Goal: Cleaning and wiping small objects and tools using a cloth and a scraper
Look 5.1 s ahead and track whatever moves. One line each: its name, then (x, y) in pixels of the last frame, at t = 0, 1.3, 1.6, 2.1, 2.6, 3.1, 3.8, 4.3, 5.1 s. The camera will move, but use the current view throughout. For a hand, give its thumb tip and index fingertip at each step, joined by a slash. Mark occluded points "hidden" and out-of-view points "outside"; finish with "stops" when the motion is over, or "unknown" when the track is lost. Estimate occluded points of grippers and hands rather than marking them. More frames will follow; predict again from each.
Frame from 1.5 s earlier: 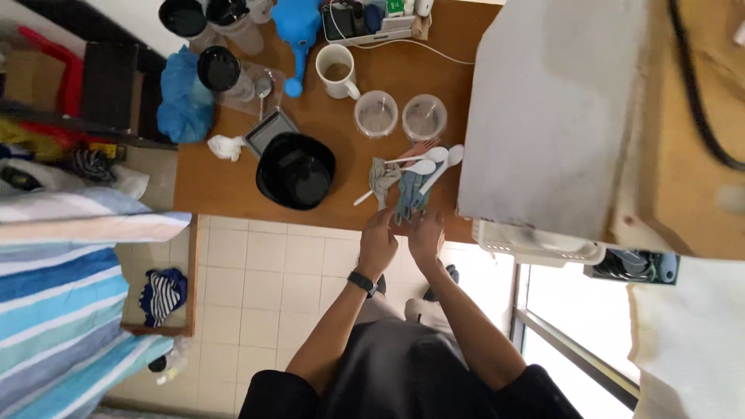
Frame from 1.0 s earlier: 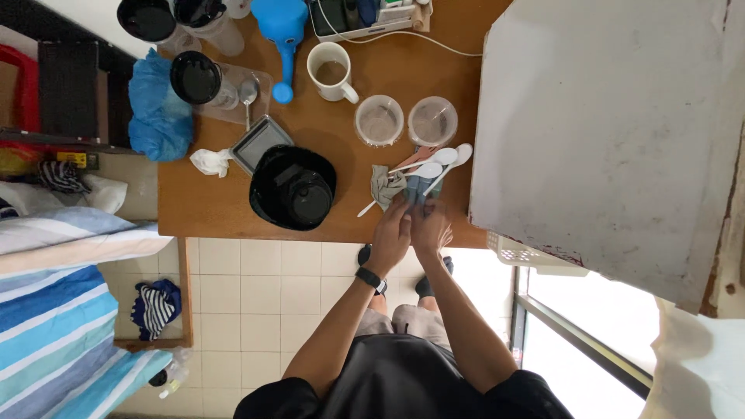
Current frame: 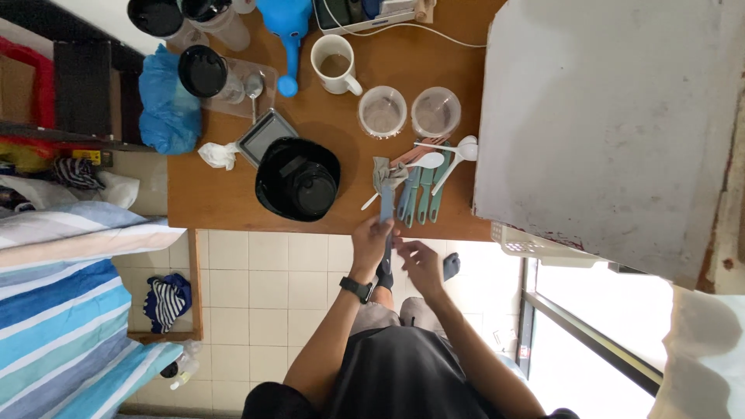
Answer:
blue plastic knife: (387, 212) (442, 283) (519, 340) (595, 383) (689, 380) (644, 364) (661, 330) (656, 342) hidden
grey cloth: (388, 173) (442, 250) (550, 289) (652, 354) (681, 403) (727, 390) (644, 358) outside (697, 363)
left hand: (394, 221)/(393, 220) (442, 283)/(452, 294) (535, 350)/(539, 355) (621, 396)/(624, 406) (687, 408)/(670, 413) (668, 392)/(656, 394) (685, 367)/(640, 327) (672, 370)/(673, 352) (646, 358)/(643, 370)
right hand: (400, 249)/(400, 248) (455, 280)/(466, 267) (585, 310)/(591, 299) (683, 363)/(664, 362) (740, 415)/(714, 406) outside (669, 361)/(660, 354) outside (716, 407)/(728, 372)

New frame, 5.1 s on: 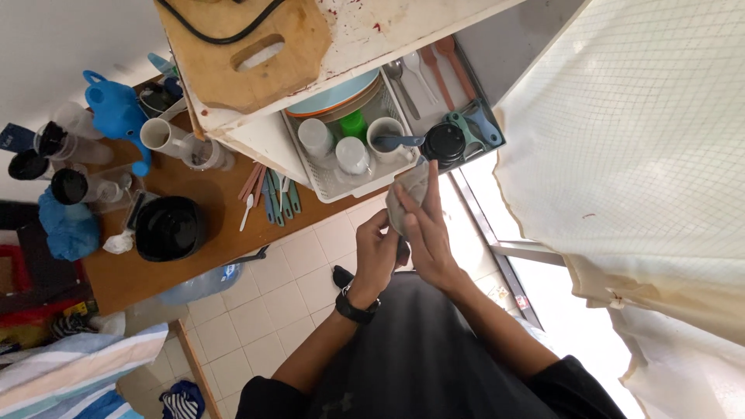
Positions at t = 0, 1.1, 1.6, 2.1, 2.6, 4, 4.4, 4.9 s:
blue plastic knife: hidden (423, 217) (422, 177) (377, 196) (374, 203) (277, 277) (250, 282) (241, 259)
grey cloth: (406, 196) (461, 168) (397, 206) (401, 210) (399, 226) (276, 229) (267, 219) (257, 201)
left hand: (400, 215)/(411, 226) (412, 221)/(417, 234) (413, 224)/(421, 234) (394, 205)/(399, 200) (384, 208)/(400, 213) (283, 267)/(294, 282) (254, 269)/(268, 281) (240, 254)/(246, 254)
right hand: (411, 216)/(398, 186) (477, 156)/(477, 157) (421, 201)/(408, 212) (397, 220)/(400, 212) (394, 221)/(392, 234) (267, 213)/(263, 215) (262, 204)/(261, 212) (270, 267)/(272, 259)

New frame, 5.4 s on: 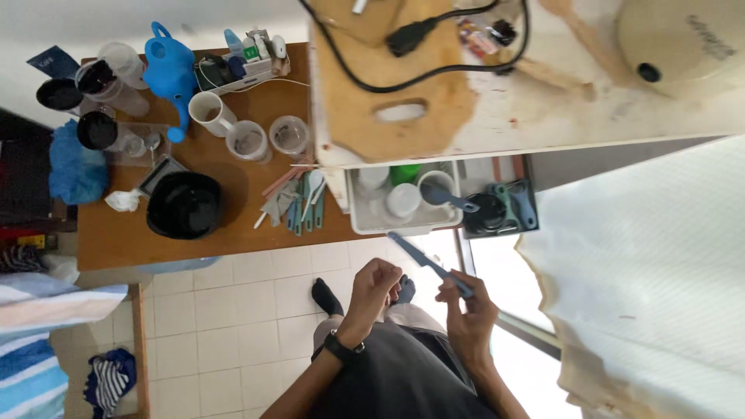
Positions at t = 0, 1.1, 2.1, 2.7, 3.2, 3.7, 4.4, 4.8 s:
blue plastic knife: (433, 265) (454, 202) stops
grey cloth: (279, 204) (279, 204) (279, 204) (279, 204) (279, 202) (272, 196) (310, 244) (390, 304)
green plastic knife: (319, 205) (319, 205) (318, 205) (301, 221) (247, 244) (230, 234) (307, 272) (337, 282)
left hand: (401, 270)/(400, 277) (406, 250)/(410, 236) (267, 266)/(273, 256) (294, 253)/(299, 246) (257, 252)/(264, 251) (239, 250)/(247, 250) (311, 281)/(319, 304) (381, 317)/(391, 309)
right hand: (447, 285)/(450, 274) (440, 258)/(436, 253) (319, 219)/(328, 223) (307, 260)/(312, 253) (275, 217)/(285, 217) (275, 208)/(274, 206) (323, 242)/(332, 227) (393, 312)/(380, 304)

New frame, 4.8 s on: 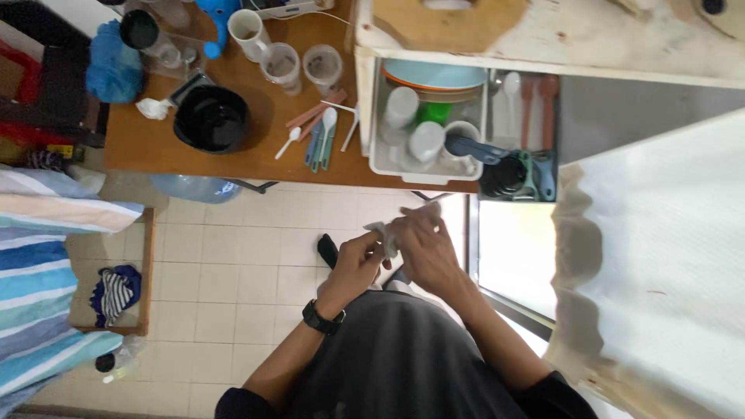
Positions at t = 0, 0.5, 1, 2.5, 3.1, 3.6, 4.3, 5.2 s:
grey cloth: (396, 232) (460, 233) (436, 223) (434, 209) (424, 223) (417, 226) (471, 211) (433, 212)
green plastic knife: (340, 194) (382, 216) (426, 239) (460, 184) (427, 189) (424, 193) (435, 223) (412, 257)
left hand: (383, 248)/(394, 243) (434, 252)/(443, 256) (411, 237)/(420, 242) (416, 237)/(421, 237) (416, 207)/(429, 218) (412, 206)/(423, 214) (412, 236)/(415, 250) (419, 233)/(432, 240)
right hand: (397, 238)/(386, 230) (463, 241)/(459, 231) (429, 229)/(454, 200) (441, 215)/(422, 225) (423, 227)/(408, 242) (410, 236)/(405, 241) (484, 232)/(467, 231) (426, 232)/(425, 204)

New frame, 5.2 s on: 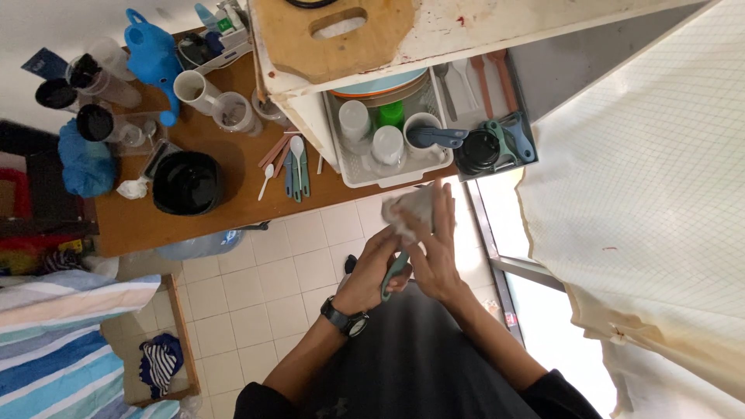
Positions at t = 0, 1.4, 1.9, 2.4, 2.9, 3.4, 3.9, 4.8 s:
grey cloth: (410, 212) (423, 210) (366, 232) (384, 230) (401, 217) (349, 247) (333, 216) (281, 162)
green plastic knife: (396, 267) (408, 237) (394, 195) (358, 213) (373, 230) (351, 251) (332, 269) (281, 228)
left hand: (404, 235)/(419, 238) (395, 238)/(414, 245) (388, 227)/(399, 253) (364, 232)/(372, 227) (366, 245)/(373, 247) (354, 272)/(361, 278) (326, 275)/(332, 279) (272, 228)/(283, 225)
right hand: (407, 235)/(398, 208) (432, 194)/(412, 198) (384, 220)/(374, 237) (373, 227)/(381, 250) (404, 211)/(394, 203) (351, 256)/(335, 243) (332, 194)/(323, 211) (306, 241)/(299, 231)

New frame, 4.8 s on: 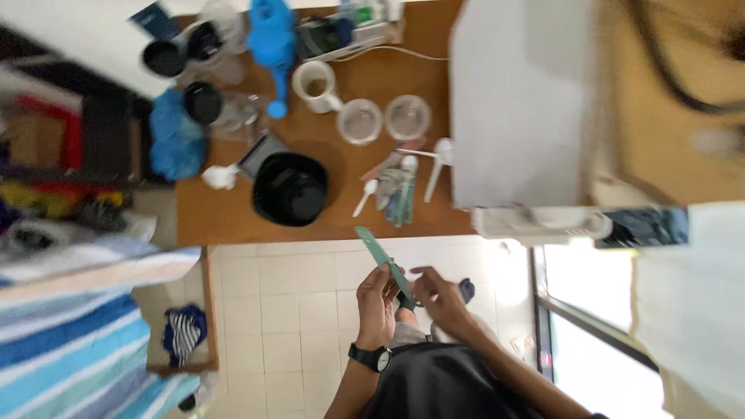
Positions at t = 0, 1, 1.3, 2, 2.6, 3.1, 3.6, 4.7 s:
green plastic knife: (385, 262) (637, 231) (616, 209) (611, 208) hidden hidden hidden hidden
green plastic knife: (409, 198) (409, 198) (409, 198) (409, 198) (401, 192) (403, 193) (388, 218) (345, 217)
left hand: (385, 267)/(396, 265) (630, 248)/(605, 224) (617, 236)/(597, 215) (417, 269)/(418, 260) (364, 265)/(370, 257) (370, 261)/(376, 251) (387, 230)/(389, 223) (350, 233)/(356, 232)
right hand: (417, 286)/(411, 273) (672, 258)/(675, 245) (649, 240)/(664, 214) (450, 274)/(444, 267) (400, 213)/(408, 211) (402, 219)/(410, 222) (388, 263)/(396, 255) (391, 183)/(391, 182)

